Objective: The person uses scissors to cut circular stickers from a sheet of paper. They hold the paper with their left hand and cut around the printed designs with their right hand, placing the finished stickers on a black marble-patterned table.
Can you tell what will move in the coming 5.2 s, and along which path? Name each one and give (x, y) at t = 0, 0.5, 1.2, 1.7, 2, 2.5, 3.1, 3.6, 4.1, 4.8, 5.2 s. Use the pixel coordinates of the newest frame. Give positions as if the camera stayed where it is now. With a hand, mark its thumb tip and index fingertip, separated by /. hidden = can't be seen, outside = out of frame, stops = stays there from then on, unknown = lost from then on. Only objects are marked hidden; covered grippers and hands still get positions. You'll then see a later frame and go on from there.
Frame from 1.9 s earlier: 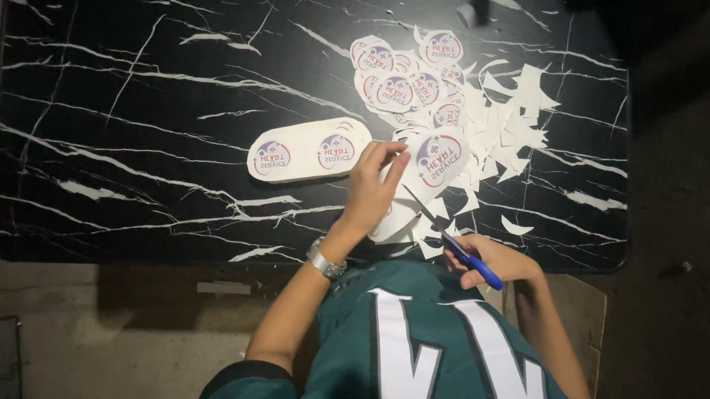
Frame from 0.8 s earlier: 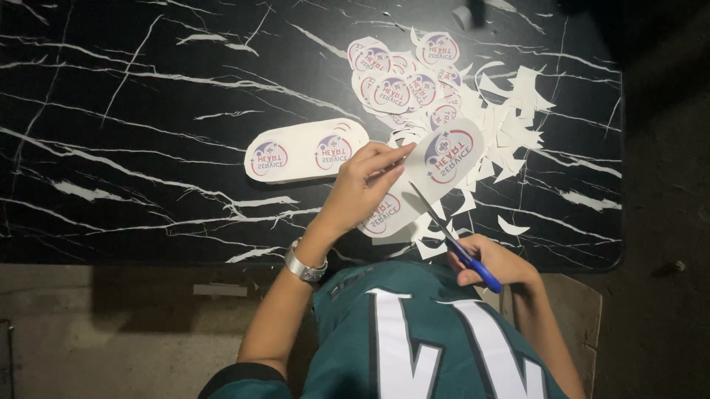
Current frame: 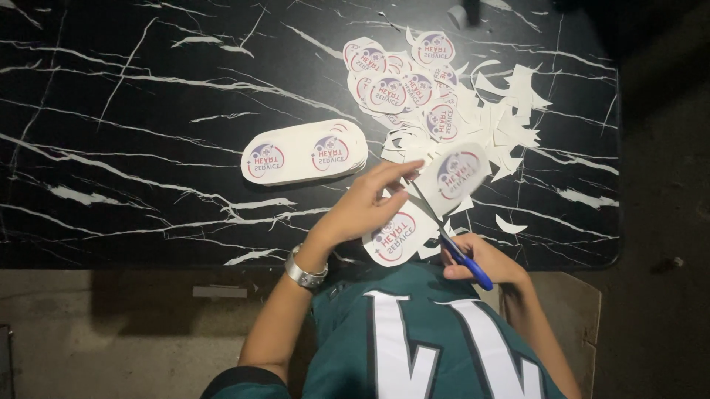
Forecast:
blue-handled scissors: (447, 237) (436, 241) (509, 195) (523, 162) (463, 195) (453, 193) (456, 193) (457, 196) (461, 194) (472, 198) (474, 198)
white paper piece with round logo: (457, 175) (414, 163) (459, 178) (423, 156) (408, 136) (413, 140) (417, 141) (417, 145) (424, 146) (435, 166) (428, 163)
left hand: (404, 196)/(424, 164) (382, 203)/(402, 181) (433, 208)/(418, 180) (425, 177)/(431, 169) (418, 152)/(414, 135) (423, 158)/(422, 145) (426, 161)/(428, 148) (424, 164)/(421, 148) (430, 167)/(423, 146) (439, 186)/(434, 169) (433, 187)/(431, 159)
right hand: (444, 277)/(460, 268) (433, 270)/(456, 273) (468, 203)/(471, 194) (496, 201)/(491, 174) (457, 235)/(440, 210) (453, 237)/(432, 215) (450, 233)/(448, 230) (443, 232)/(449, 231) (448, 238)/(452, 235) (466, 243)/(460, 234) (459, 244)/(462, 237)

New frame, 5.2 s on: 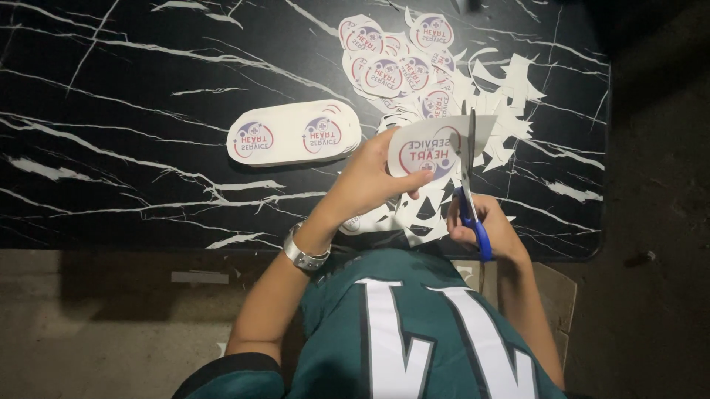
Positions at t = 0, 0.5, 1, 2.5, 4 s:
blue-handled scissors: (468, 191) (470, 189) (469, 189) (466, 184) (436, 208)
white paper piece with round logo: (427, 153) (429, 134) (431, 131) (415, 50) (401, 83)
white paper piece with round logo: (357, 219) (357, 219) (357, 219) (366, 207) (392, 158)
left hand: (432, 177)/(429, 148) (417, 146)/(415, 128) (411, 134)/(413, 127) (373, 231)/(349, 181) (408, 172)/(393, 152)
right hand: (453, 236)/(455, 229) (452, 232)/(456, 227) (451, 236)/(456, 230) (445, 203)/(450, 212) (433, 248)/(417, 233)

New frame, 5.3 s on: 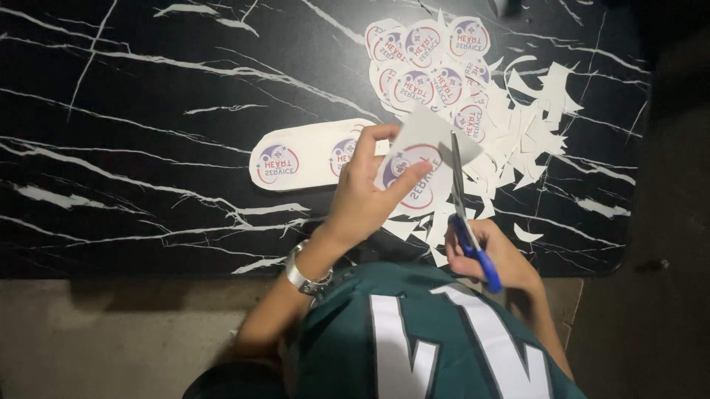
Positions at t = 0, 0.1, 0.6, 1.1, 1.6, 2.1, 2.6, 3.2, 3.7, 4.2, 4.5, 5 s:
blue-handled scissors: (461, 216) (463, 215) (461, 218) (458, 220) (455, 220) (453, 221) (450, 220) (452, 219) (476, 216) (481, 210) (460, 205) (449, 210)
white paper piece with round logo: (415, 172) (416, 172) (407, 169) (404, 174) (404, 172) (401, 176) (404, 182) (418, 181) (415, 89) (398, 72) stops
white paper piece with round logo: (344, 157) (344, 157) (344, 157) (344, 157) (344, 157) (344, 157) (344, 157) (344, 157) (344, 157) (344, 157) (350, 153) (357, 172)
white paper piece with round logo: (276, 164) (276, 164) (276, 164) (276, 164) (276, 164) (276, 164) (276, 164) (276, 164) (276, 164) (276, 164) (270, 163) (279, 178)
left hand: (422, 165)/(399, 130) (426, 174)/(406, 135) (419, 177)/(407, 134) (414, 198)/(421, 136) (413, 201)/(427, 129) (404, 201)/(430, 115) (404, 211)/(439, 121) (412, 213)/(437, 86) (412, 95)/(411, 37) (354, 112)/(336, 78) (335, 182)/(325, 134) (334, 183)/(331, 140)
right hand: (449, 270)/(460, 261) (459, 270)/(468, 260) (447, 269)/(467, 258) (450, 279)/(467, 262) (445, 271)/(465, 257) (442, 269)/(461, 258) (444, 275)/(462, 259) (444, 270)/(461, 259) (452, 238)/(466, 250) (456, 232)/(471, 245) (441, 228)/(462, 236) (432, 237)/(452, 245)

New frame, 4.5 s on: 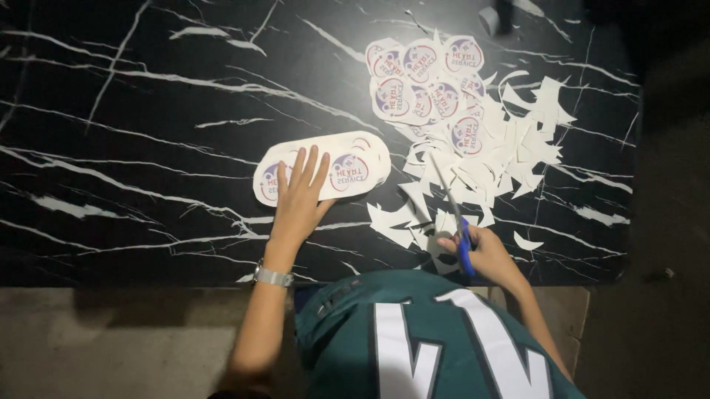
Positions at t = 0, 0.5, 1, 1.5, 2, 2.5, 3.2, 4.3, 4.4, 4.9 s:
blue-handled scissors: (458, 222) (448, 226) (437, 228) (472, 199) (480, 221) (474, 235) (469, 237) (478, 205) (491, 201) (501, 207)
white paper piece with round logo: (349, 173) (351, 181) (365, 168) (423, 151) (429, 140) (452, 150) (476, 179) (429, 199) (433, 194) (399, 185)
white paper piece with round logo: (275, 183) (277, 184) (292, 187) (397, 238) (392, 221) (393, 225) (405, 239) hidden hidden hidden
left hand: (336, 200)/(326, 155) (335, 201)/(332, 160) (347, 186)/(347, 163) (406, 184)/(411, 172) (392, 184)/(389, 169) (398, 183)/(395, 165) (415, 206)/(415, 170) (427, 239)/(445, 230) (430, 244)/(430, 210) (407, 195)/(396, 180)
right hand: (441, 244)/(462, 253) (432, 254)/(451, 261) (423, 255)/(448, 260) (444, 218)/(435, 200) (463, 251)/(465, 246) (476, 275)/(485, 266) (470, 285)/(488, 268) (449, 228)/(445, 241) (453, 222)/(450, 227) (479, 240)/(458, 209)

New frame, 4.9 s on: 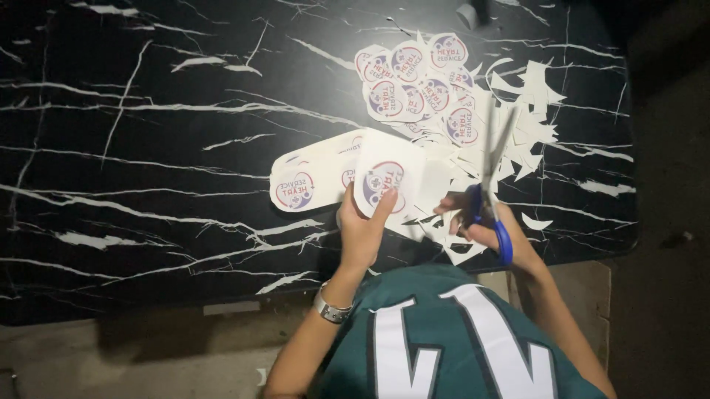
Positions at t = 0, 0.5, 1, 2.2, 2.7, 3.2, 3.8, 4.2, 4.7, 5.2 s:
blue-handled scissors: (488, 194) (441, 222) (441, 229) (462, 232) (461, 233) (459, 233) (459, 209) (486, 132) (465, 137) (463, 214)
white paper piece with round logo: (386, 184) (323, 217) (252, 273) (279, 326) (338, 281) (388, 249) (418, 177) (460, 120) (430, 128) (430, 128)
oblong sheet with two logos: (366, 207) (366, 207) (366, 207) (366, 207) (366, 207) (366, 207) (366, 207) (387, 184) (391, 188) (381, 155)
left hand: (394, 194)/(383, 180) (401, 202)/(391, 185) (399, 205)/(391, 184) (408, 208)/(408, 192) (407, 212)/(407, 205) (410, 219)/(404, 221) (405, 188)/(405, 183) (385, 199)/(367, 180) (356, 212)/(343, 194) (327, 176)/(326, 167)
right hand: (469, 231)/(448, 201) (446, 269)/(417, 245) (444, 279)/(438, 263) (457, 288)/(469, 269) (458, 288)/(477, 271) (458, 290)/(477, 271) (438, 224)/(431, 228) (453, 147)/(457, 145) (446, 156)/(451, 157) (444, 241)/(451, 233)

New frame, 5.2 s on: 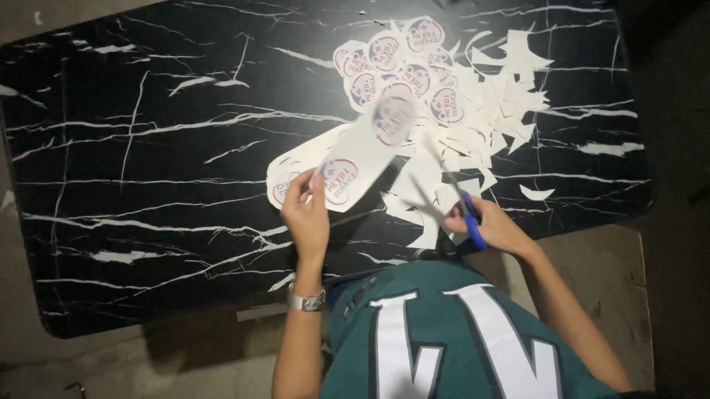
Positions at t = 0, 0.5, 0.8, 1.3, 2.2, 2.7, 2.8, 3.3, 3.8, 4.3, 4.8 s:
blue-handled scissors: (463, 197) (477, 200) (475, 200) (475, 214) (469, 223) stops
white paper piece with round logo: hidden hidden (411, 192) (398, 191) (414, 207) (417, 211) (416, 211) (404, 210) (398, 214) (403, 217) (413, 217)
oblong sheet with two logos: (365, 152) (405, 233) (378, 256) stops
left hand: (321, 178)/(319, 170) (369, 240)/(367, 228) (413, 209)/(391, 177) (386, 212)/(394, 193) (425, 220)/(403, 189) (427, 219)/(415, 196) (426, 219)/(414, 196) (410, 207)/(364, 179) (390, 199)/(383, 184) (399, 201)/(396, 186) (414, 201)/(411, 184)
right hand: (447, 227)/(454, 217) (462, 231)/(475, 225) (460, 227)/(474, 219) (462, 243)/(470, 234) (475, 261)/(456, 243) (474, 270)/(455, 248) (472, 271)/(458, 249) (468, 272)/(471, 265) (465, 276)/(471, 264) (469, 279)/(471, 261) (470, 276)/(471, 256)

